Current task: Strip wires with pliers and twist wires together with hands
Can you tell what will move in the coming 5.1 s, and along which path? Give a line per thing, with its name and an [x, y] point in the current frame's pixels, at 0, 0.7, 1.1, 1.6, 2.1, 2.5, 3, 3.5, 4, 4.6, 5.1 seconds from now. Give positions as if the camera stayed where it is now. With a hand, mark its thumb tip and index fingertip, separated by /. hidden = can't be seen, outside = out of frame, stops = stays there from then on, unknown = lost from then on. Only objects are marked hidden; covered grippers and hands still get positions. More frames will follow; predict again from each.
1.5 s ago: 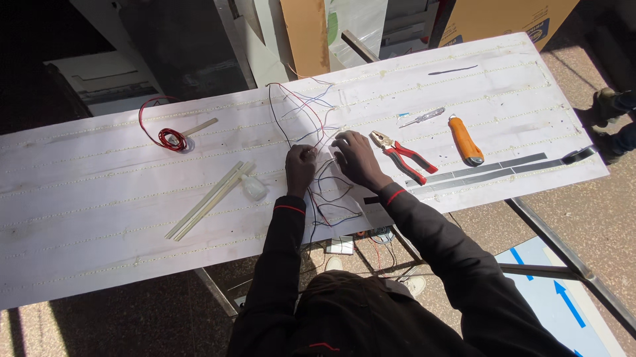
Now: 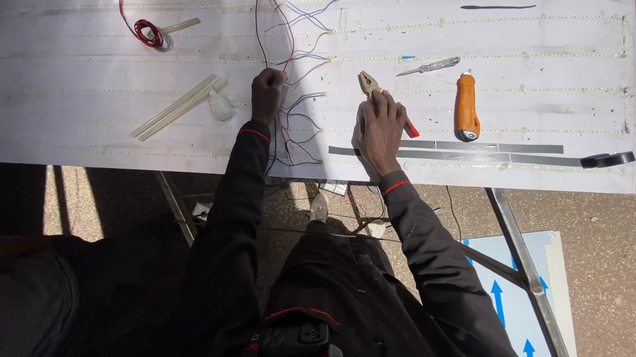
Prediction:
long black wire: [268, 71] [250, 86] [254, 83] [255, 87] [268, 86] [270, 85] [264, 76] [266, 81] [273, 72] [262, 53] [263, 54]
long red wire: [286, 69] [252, 80] [252, 80] [257, 77] [266, 80] [265, 80] [259, 69] [263, 64] [263, 64] [267, 42] [273, 45]
left hand: [284, 72]/[287, 77] [265, 94]/[256, 72] [246, 115]/[261, 100] [261, 111]/[264, 88] [279, 114]/[285, 87] [284, 104]/[286, 81] [293, 106]/[297, 79] [225, 38]/[233, 48] [285, 38]/[289, 48] [284, 44]/[287, 38] [283, 43]/[286, 40]
right hand: [360, 117]/[361, 105] [348, 108]/[347, 97] [293, 115]/[285, 103] [281, 101]/[283, 99] [294, 96]/[293, 103] [304, 89]/[301, 94] [310, 89]/[306, 98] [301, 101]/[299, 100] [359, 114]/[368, 90] [268, 78]/[274, 48] [281, 82]/[277, 59]

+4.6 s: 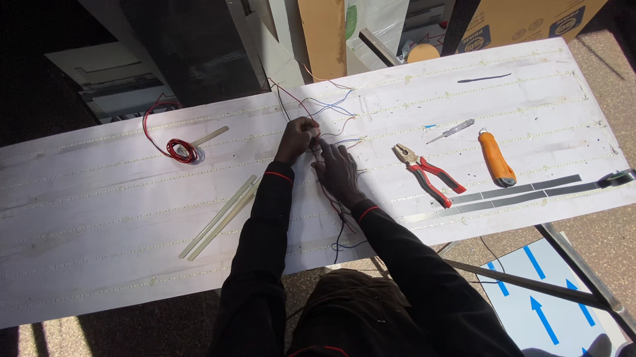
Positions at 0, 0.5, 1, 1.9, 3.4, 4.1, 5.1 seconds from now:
red-handled pliers: [423, 171] [423, 171] [423, 171] [423, 171] [423, 171] [422, 173] [362, 249]
long black wire: [303, 144] [300, 143] [304, 161] [289, 161] [356, 179] [328, 172] [318, 180]
long red wire: [316, 137] [313, 135] [316, 154] stops
left hand: [321, 132]/[322, 126] [316, 130]/[318, 127] [306, 145]/[313, 134] [291, 170]/[297, 152] [344, 222]/[354, 220] [325, 232]/[333, 227] [315, 245]/[313, 229]
right hand: [313, 166]/[319, 139] [320, 165]/[314, 145] [347, 182]/[341, 179] [309, 215]/[307, 201] [347, 183]/[346, 175] [415, 186]/[412, 156] [374, 251]/[350, 241]

